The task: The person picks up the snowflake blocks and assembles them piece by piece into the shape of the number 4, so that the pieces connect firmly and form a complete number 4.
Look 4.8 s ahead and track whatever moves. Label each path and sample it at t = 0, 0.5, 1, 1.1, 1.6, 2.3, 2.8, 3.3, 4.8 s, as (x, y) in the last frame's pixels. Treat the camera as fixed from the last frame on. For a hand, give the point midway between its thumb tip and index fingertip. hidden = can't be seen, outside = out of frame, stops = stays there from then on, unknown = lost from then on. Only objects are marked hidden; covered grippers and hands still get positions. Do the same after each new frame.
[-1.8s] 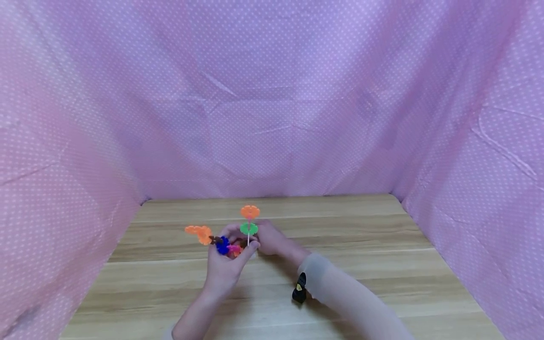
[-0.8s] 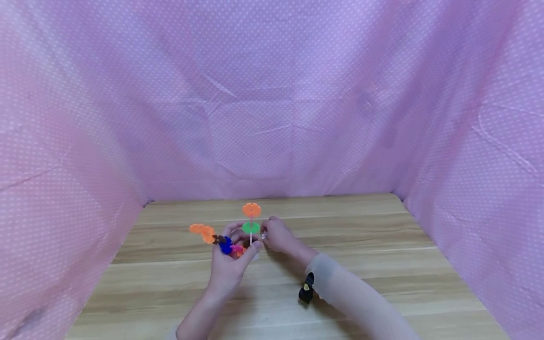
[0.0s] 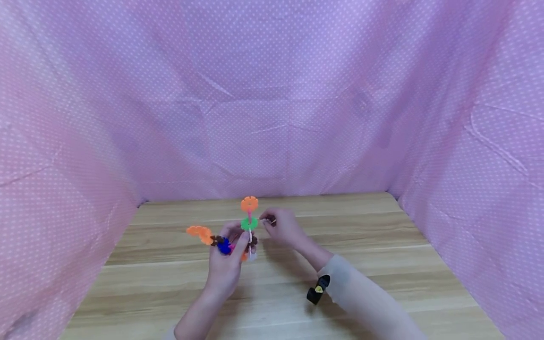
white snowflake block: (269, 221) (274, 213) (273, 224) (272, 225) (270, 232) (272, 236) (273, 236) (272, 237) (268, 235)
left hand: (247, 232) (251, 231) (249, 230) (250, 231) (255, 233) (258, 238) (260, 237) (259, 240) (253, 237)
right hand: (259, 223) (268, 215) (272, 228) (272, 230) (270, 236) (271, 240) (273, 240) (273, 243) (268, 238)

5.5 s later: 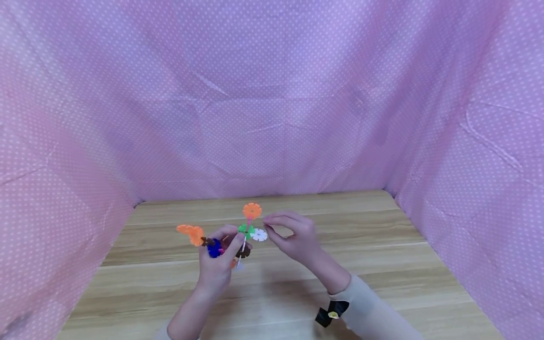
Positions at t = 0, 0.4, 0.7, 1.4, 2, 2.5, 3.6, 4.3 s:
left hand: (241, 236) (242, 238) (241, 238) (243, 239) (245, 239) (246, 239) (246, 238) (252, 235)
right hand: (263, 226) (255, 226) (250, 233) (243, 243) (234, 250) (240, 247) (254, 242) (281, 228)

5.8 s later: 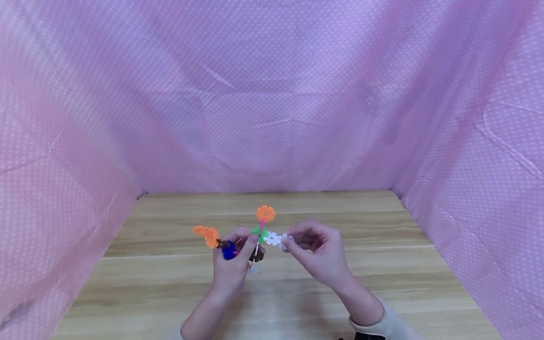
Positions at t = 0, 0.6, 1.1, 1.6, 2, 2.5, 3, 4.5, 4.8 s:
multicolored snowflake block assembly: (242, 246) (243, 247) (244, 246) (246, 247) (246, 247) (248, 248) (252, 246) (254, 217) (235, 207)
white snowflake block: (273, 239) (274, 241) (274, 240) (275, 241) (275, 241) (277, 244) (281, 249) (271, 237) (253, 225)
white snowflake block: (286, 243) (287, 245) (286, 244) (287, 245) (287, 244) (288, 244) (287, 252) (273, 243) (256, 231)
left hand: (256, 238) (257, 241) (258, 241) (258, 242) (259, 241) (261, 244) (262, 241) (262, 233) (245, 224)
right hand: (283, 242) (285, 245) (284, 246) (284, 246) (284, 246) (283, 246) (283, 253) (273, 245) (260, 242)

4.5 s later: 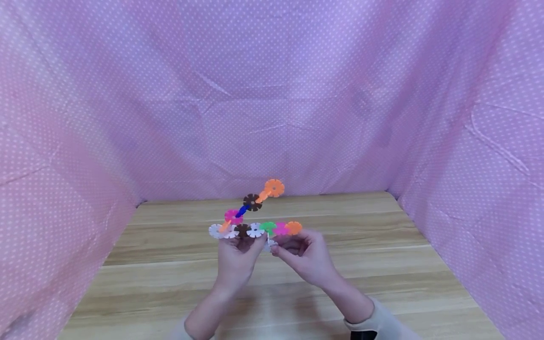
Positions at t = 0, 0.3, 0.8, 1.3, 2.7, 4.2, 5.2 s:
multicolored snowflake block assembly: (252, 220) (232, 210) (240, 216) (251, 220) (253, 220) (258, 222) (261, 225)
white snowflake block: (269, 239) (250, 228) (258, 233) (265, 239) (268, 239) (270, 244) (271, 249)
white snowflake block: (271, 246) (254, 233) (260, 241) (267, 247) (269, 247) (269, 254) (269, 258)
orange snowflake block: hidden hidden hidden hidden (277, 210) (275, 225) (276, 233)
left hand: (260, 235) (242, 227) (248, 230) (257, 231) (260, 234) (264, 240) (266, 243)
right hand: (271, 248) (258, 245) (235, 241) unknown

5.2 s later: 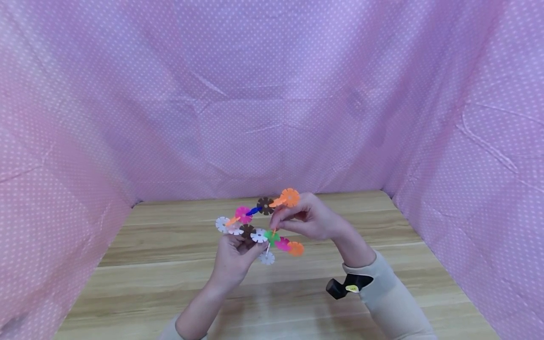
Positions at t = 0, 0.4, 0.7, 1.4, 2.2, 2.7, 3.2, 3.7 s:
right hand: (273, 231) (272, 234) (272, 235) (268, 234) (269, 232) (270, 222) (268, 210) (260, 214)

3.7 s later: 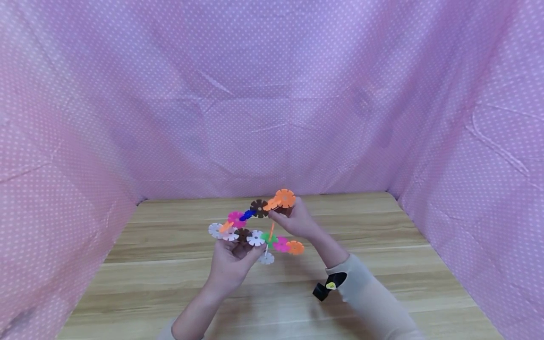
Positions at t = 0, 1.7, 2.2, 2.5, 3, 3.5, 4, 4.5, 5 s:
multicolored snowflake block assembly: (254, 228) (258, 228) (258, 227) (259, 228) (260, 223) (262, 220) (264, 220) stops
white snowflake block: (267, 249) (270, 249) (270, 249) (270, 248) (270, 244) (271, 239) (272, 240) (274, 242) (274, 243)
orange snowflake block: hidden hidden hidden hidden (281, 215) (295, 207) (289, 209) (285, 214) (285, 217)
right hand: (265, 214) (275, 257) unknown

